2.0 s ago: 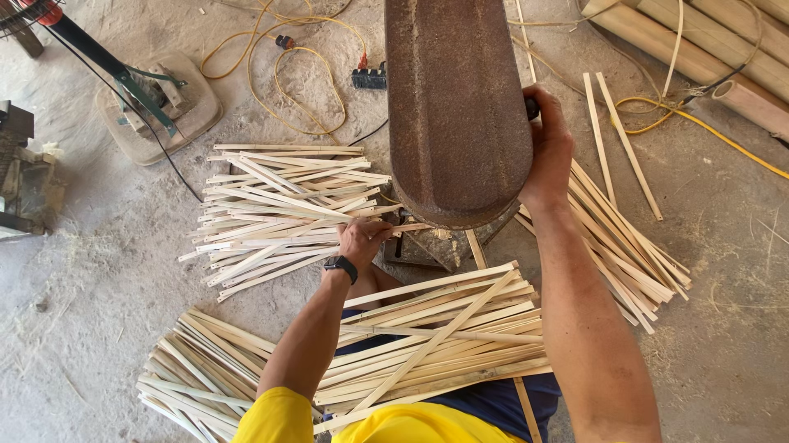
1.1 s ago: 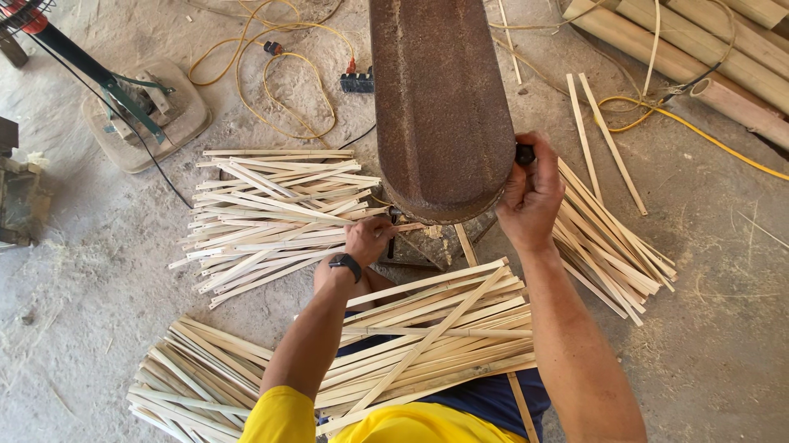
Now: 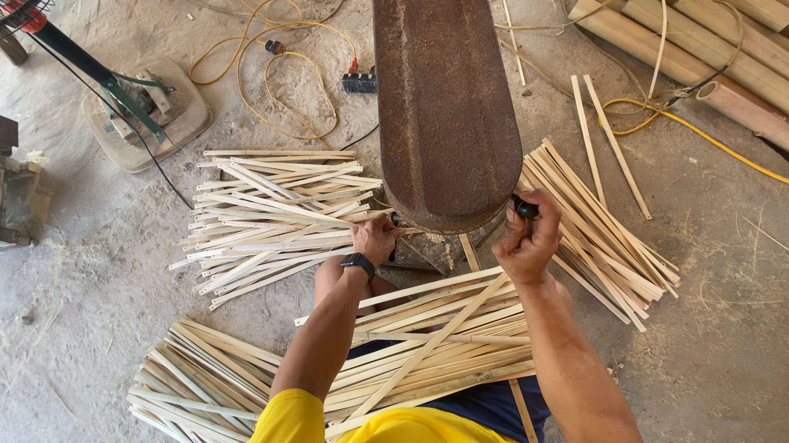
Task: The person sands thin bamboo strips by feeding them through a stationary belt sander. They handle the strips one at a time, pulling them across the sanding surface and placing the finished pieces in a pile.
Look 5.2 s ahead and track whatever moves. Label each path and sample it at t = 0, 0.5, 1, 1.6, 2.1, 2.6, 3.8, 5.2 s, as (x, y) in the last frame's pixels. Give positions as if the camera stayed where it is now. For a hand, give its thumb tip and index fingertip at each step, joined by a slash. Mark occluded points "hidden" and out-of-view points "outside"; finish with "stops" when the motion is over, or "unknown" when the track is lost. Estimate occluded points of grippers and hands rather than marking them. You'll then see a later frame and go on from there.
black lever handle with round knob: (526, 209) (509, 114) (537, 118) (523, 113) (526, 120) (532, 161) (513, 102) (517, 102)
thin bamboo strip: (333, 241) (312, 238) hidden hidden hidden hidden hidden hidden
thin bamboo strip: (404, 293) (404, 293) (397, 290) (334, 246) (336, 242) (336, 241) (340, 245) hidden
left hand: (403, 229)/(392, 230) (370, 228)/(364, 225) (442, 272)/(438, 273) (388, 238)/(386, 232) (390, 234)/(387, 229) (389, 233)/(387, 230) (397, 231)/(393, 231) (375, 237)/(374, 231)
right hand: (513, 205)/(524, 196) (500, 122)/(498, 99) (513, 127)/(524, 102) (495, 126)/(513, 96) (496, 131)/(515, 101) (522, 163)/(523, 144) (507, 105)/(494, 94) (509, 110)/(505, 88)

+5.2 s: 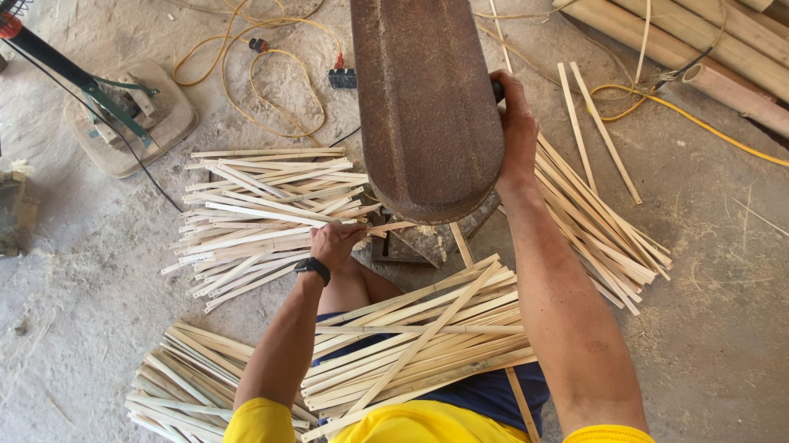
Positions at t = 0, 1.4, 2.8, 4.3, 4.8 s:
black lever handle with round knob: (497, 91) (510, 176) (495, 90) (507, 104) (512, 151)
thin bamboo strip: hidden hidden (361, 254) (326, 233) (325, 234)
left hand: (365, 233)/(363, 227) (391, 223)/(381, 224) (389, 248)/(394, 237) (375, 225)/(372, 223) (380, 226)/(376, 225)
right hand: (490, 100)/(484, 77) (503, 172)/(507, 161) (484, 98)/(480, 78) (489, 110)/(500, 85) (497, 151)/(506, 135)

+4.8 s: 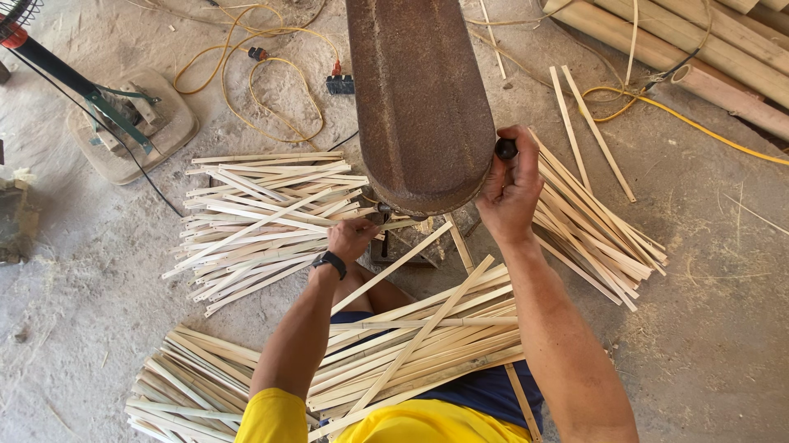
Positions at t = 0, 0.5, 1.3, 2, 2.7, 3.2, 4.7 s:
black lever handle with round knob: (505, 149) (503, 171) (492, 100) (492, 101) (493, 107) (504, 150) (491, 93)
thin bamboo strip: (372, 283) (372, 283) (372, 283) (328, 270) (324, 251) (324, 252) hidden
left hand: (378, 227)/(374, 227) (387, 226)/(377, 228) (386, 229)/(378, 230) (388, 247)/(389, 242) (385, 229)/(383, 224) (386, 229)/(384, 225) (461, 369)/(442, 279)
right hand: (491, 149)/(499, 134) (494, 167)/(503, 152) (474, 112)/(483, 84) (473, 112)/(480, 88) (470, 120)/(482, 94) (495, 151)/(498, 137) (478, 102)/(481, 82)

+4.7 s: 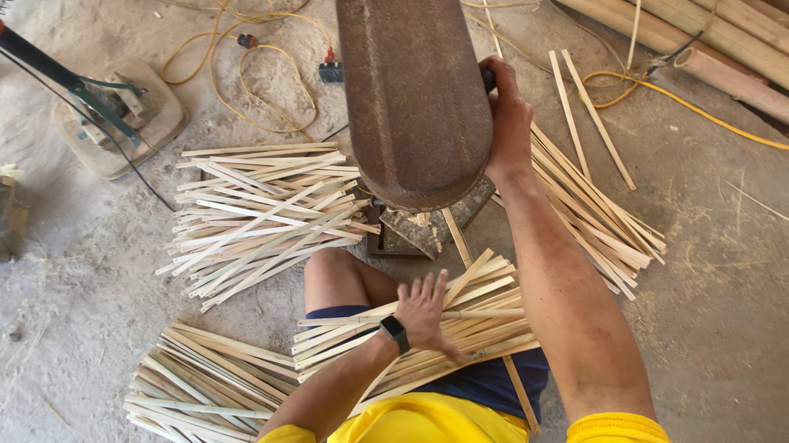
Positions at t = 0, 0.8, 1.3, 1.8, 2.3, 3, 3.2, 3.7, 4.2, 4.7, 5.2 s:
black lever handle with round knob: (487, 79) (484, 80) (487, 82) (489, 84) (492, 92) (494, 97) (499, 117) (502, 144) (505, 175) (486, 82) (488, 83)
bundle of bamboo strips: (419, 327) (419, 310) stops
thin bamboo strip: hidden (370, 273) (345, 245) (318, 232) (316, 232) (317, 231) (317, 231) (317, 232) (318, 233) (318, 234) hidden
left hand: (461, 361)/(439, 271) (393, 257)/(397, 232) (379, 240)/(391, 229) (379, 223)/(377, 218) (378, 221)/(376, 217) (377, 221)/(376, 216) (378, 221)/(376, 217) (387, 217)/(377, 221) (387, 217)/(377, 222) (383, 216)/(373, 220) (416, 241)/(415, 239)
right hand: (473, 89)/(476, 67) (475, 93)/(475, 66) (474, 92)/(474, 71) (475, 96)/(477, 69) (466, 102)/(479, 77) (473, 105)/(485, 81) (477, 119)/(494, 99) (486, 143)/(501, 124) (495, 169)/(505, 161) (475, 90)/(475, 68) (470, 95)/(480, 67)

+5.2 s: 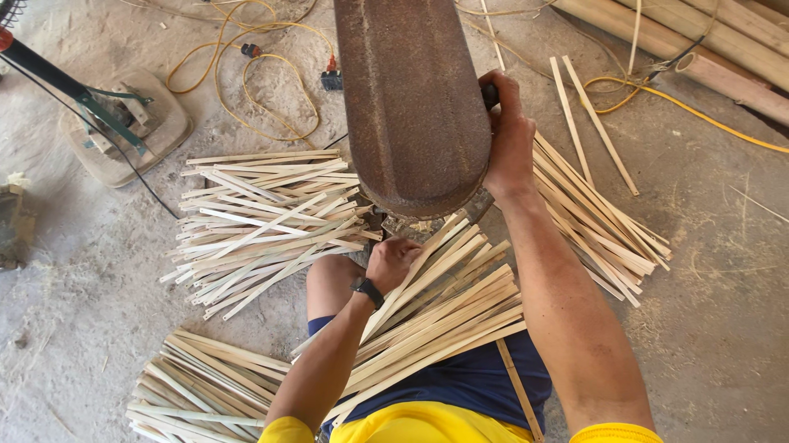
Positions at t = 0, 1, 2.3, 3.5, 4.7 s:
black lever handle with round knob: (489, 95) (497, 112) (506, 160) (493, 99) (491, 108)
thin bamboo strip: (387, 293) (324, 243) (324, 240) (292, 241) hidden
left hand: (419, 249)/(418, 247) (376, 231)/(373, 229) (375, 228)/(374, 225) (350, 226)/(342, 211) (369, 234)/(367, 229)
right hand: (472, 106)/(481, 79) (466, 120)/(489, 92) (489, 158)/(503, 143) (476, 104)/(485, 81) (459, 123)/(483, 90)

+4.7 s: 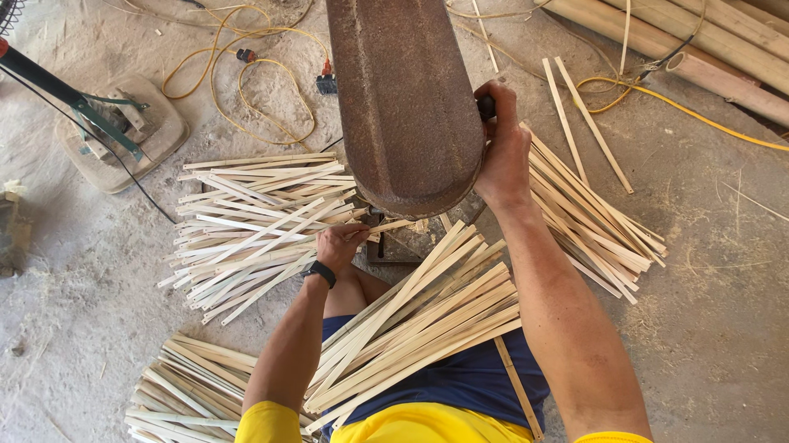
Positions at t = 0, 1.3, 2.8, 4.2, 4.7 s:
black lever handle with round knob: (486, 107) (496, 173) (479, 93) (494, 149) (499, 180)
thin bamboo strip: (320, 240) (319, 241) (278, 216) stops
thin bamboo strip: hidden hidden (319, 278) (320, 249) (320, 249)
left hand: (367, 234)/(365, 228) (379, 227)/(375, 224) (389, 251)/(392, 245) (381, 230)/(380, 226) (381, 230)/(380, 227)
right hand: (455, 121)/(478, 89) (481, 166)/(495, 158) (458, 112)/(473, 78) (477, 147)/(492, 133) (486, 170)/(497, 164)

